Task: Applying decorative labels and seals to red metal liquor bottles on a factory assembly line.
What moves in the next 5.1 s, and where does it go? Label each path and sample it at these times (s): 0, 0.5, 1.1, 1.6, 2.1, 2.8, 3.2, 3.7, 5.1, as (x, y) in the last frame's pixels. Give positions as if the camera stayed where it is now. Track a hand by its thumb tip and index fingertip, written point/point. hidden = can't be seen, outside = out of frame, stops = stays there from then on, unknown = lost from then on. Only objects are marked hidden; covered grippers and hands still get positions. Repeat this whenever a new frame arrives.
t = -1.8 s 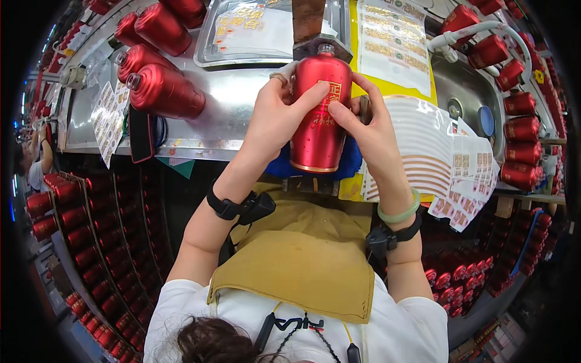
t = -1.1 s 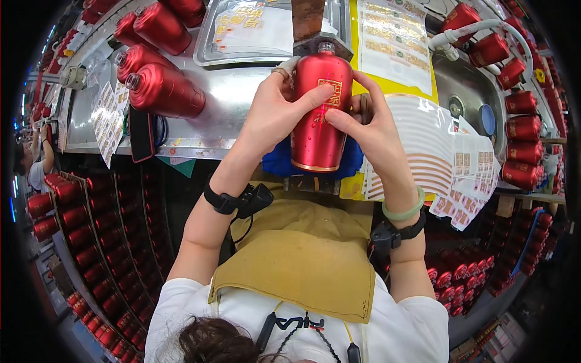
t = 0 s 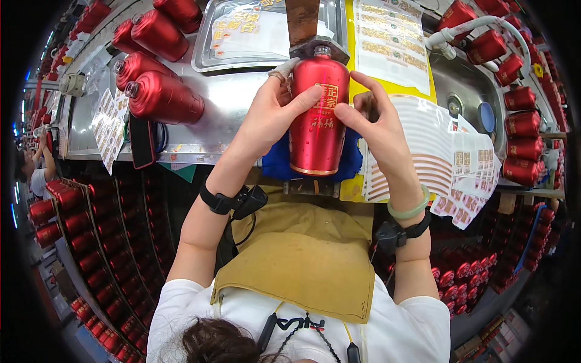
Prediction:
red bottle with square gold emblem and gold band: (319, 115) (319, 115) (317, 106) (320, 115) (322, 114) (317, 116) (327, 149) (315, 153) (171, 83)
red metal liquor bottle: (166, 98) (166, 98) (166, 98) (166, 98) (166, 98) (166, 98) (166, 98) (166, 98) (321, 125)
dark green scraper card: (370, 107) (365, 92) (345, 82) (324, 74) (328, 41) (357, 95) (388, 88) hidden (368, 117)
left hand: (320, 87)/(307, 64) (308, 80)/(308, 66) (242, 72)/(279, 73) (316, 164)/(291, 107) (321, 163)/(289, 106) (307, 165)/(284, 97) (340, 167)/(331, 117) (201, 103)/(129, 116) (329, 99)/(314, 91)
right hand: (334, 110)/(350, 78) (352, 87)/(366, 60) (322, 155)/(300, 150) (342, 93)/(326, 84) (352, 61)/(334, 51) (351, 124)/(354, 102) (352, 88)/(362, 77) (353, 135)/(359, 129) (339, 111)/(347, 85)

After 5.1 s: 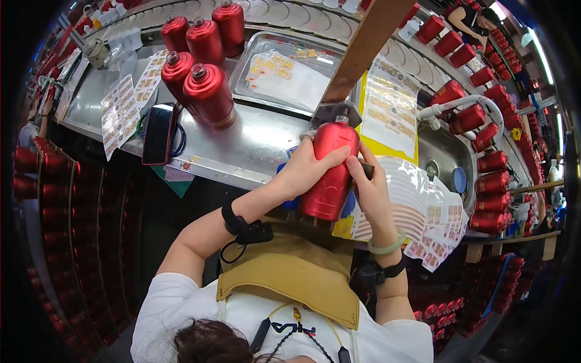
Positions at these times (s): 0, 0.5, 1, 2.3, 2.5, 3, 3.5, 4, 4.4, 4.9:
dark green scraper card: (366, 170) hidden hidden hidden (402, 104) (352, 126) (369, 133) (375, 144) (368, 162) (368, 163)
gold Chinese character decal: (307, 53) (307, 53) (316, 67) (361, 89) (374, 97) (348, 149) (345, 147) stops
left hand: (343, 150)/(326, 142) (301, 102)/(284, 79) (305, 108)/(289, 84) (325, 162)/(309, 128) (334, 166)/(323, 133) (344, 171)/(321, 126) (343, 169)/(321, 125) (339, 156)/(319, 123) (332, 143)/(319, 121) (337, 149)/(318, 121)
right hand: (346, 162)/(353, 142) (360, 91)/(360, 90) (339, 85)/(328, 67) (353, 70)/(351, 65) (393, 102)/(382, 94) (349, 125)/(345, 109) (341, 127)/(347, 125) (354, 129)/(353, 125) (342, 152)/(355, 132) (341, 153)/(356, 132)

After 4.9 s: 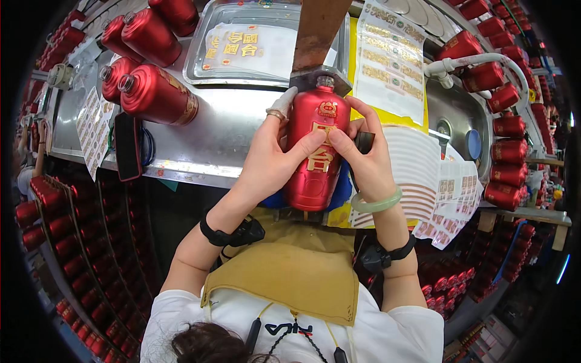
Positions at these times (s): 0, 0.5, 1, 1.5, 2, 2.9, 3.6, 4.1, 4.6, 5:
dark green scraper card: (364, 143) (365, 109) (360, 85) (346, 75) (364, 111) (364, 107) (359, 89) (371, 85) (359, 108) (365, 117)
left hand: (318, 132)/(294, 93) (324, 136)/(297, 94) (325, 137)/(298, 94) (326, 133)/(299, 91) (317, 106)/(313, 87) (324, 107)/(315, 83) (289, 70)/(313, 83) (298, 86)/(314, 85) (322, 99)/(317, 86) (304, 99)/(306, 87)
right hand: (326, 136)/(345, 101) (328, 100)/(334, 100) (364, 79)/(359, 62) (363, 65)/(345, 59) (367, 101)/(366, 94) (338, 108)/(361, 94) (364, 89)/(362, 71) (380, 79)/(373, 67) (333, 103)/(348, 94) (342, 116)/(349, 97)

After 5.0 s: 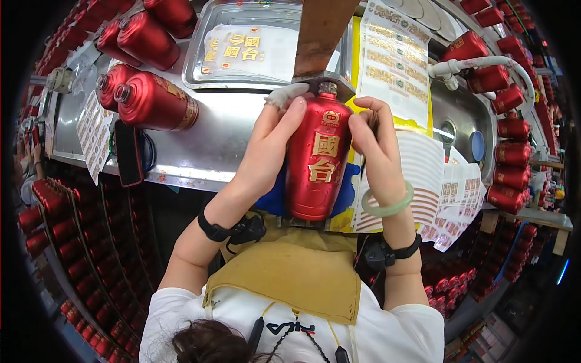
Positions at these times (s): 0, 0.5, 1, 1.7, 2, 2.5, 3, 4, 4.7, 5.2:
dark green scraper card: (369, 123) (363, 140) (361, 140) (361, 156) (364, 168) (366, 181) (346, 136) (369, 140) (375, 156) (386, 168)
left hand: (306, 105)/(308, 91) (318, 131)/(298, 95) (319, 127)/(300, 92) (315, 152)/(298, 103) (331, 154)/(305, 108) (332, 161)/(304, 105) (293, 132)/(303, 109) (318, 158)/(302, 109) (311, 177)/(300, 110) (310, 173)/(317, 133)
right hand: (345, 122)/(353, 101) (330, 139)/(346, 103) (330, 139)/(346, 104) (330, 161)/(350, 114) (350, 152)/(347, 125) (362, 150)/(357, 126) (361, 145)/(354, 134) (376, 140)/(394, 113) (384, 152)/(383, 128) (356, 167)/(376, 143)

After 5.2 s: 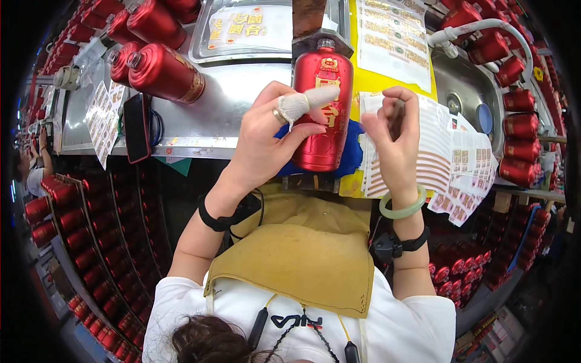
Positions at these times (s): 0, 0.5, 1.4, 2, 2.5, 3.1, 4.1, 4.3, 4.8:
dark green scraper card: (390, 118) (361, 142) (376, 128) (368, 110) (380, 94) (373, 66) (362, 96) (366, 95) (380, 113)
left hand: (315, 127)/(318, 84) (313, 124)/(316, 89) (309, 107)/(285, 65) (301, 90)/(302, 67) (330, 114)/(301, 67) (328, 117)/(301, 67) (322, 109)/(302, 68) (320, 108)/(300, 66) (331, 123)/(337, 66)
right hand: (359, 117)/(378, 96) (334, 136)/(338, 119) (342, 124)/(352, 119) (358, 100)/(366, 84) (350, 92)/(356, 76) (385, 62)/(386, 35) (358, 92)/(373, 82) (364, 92)/(382, 84) (367, 105)/(373, 97)

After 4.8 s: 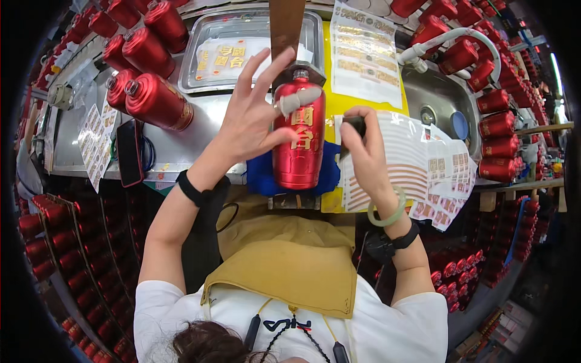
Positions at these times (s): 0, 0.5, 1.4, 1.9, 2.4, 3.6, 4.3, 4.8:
dark green scraper card: (352, 132) hidden hidden (385, 70) (357, 162) hidden hidden hidden
gold band decal with green seal: (367, 71) (367, 71) (386, 81) (325, 140) (290, 196) (269, 208) (282, 190) (279, 193)
left hand: (306, 145)/(310, 94) (285, 154)/(288, 95) (243, 138)/(256, 89) (285, 69)/(341, 74) (276, 162)/(275, 140) (296, 148)/(288, 126) (293, 150)/(287, 129) (292, 152)/(286, 129)
right hand: (340, 127)/(346, 118) (391, 94)/(382, 82) (398, 91)/(409, 97) (342, 73)/(350, 82) (327, 164)/(335, 167) (335, 146)/(334, 149) (330, 152)/(331, 152) (333, 149)/(336, 152)

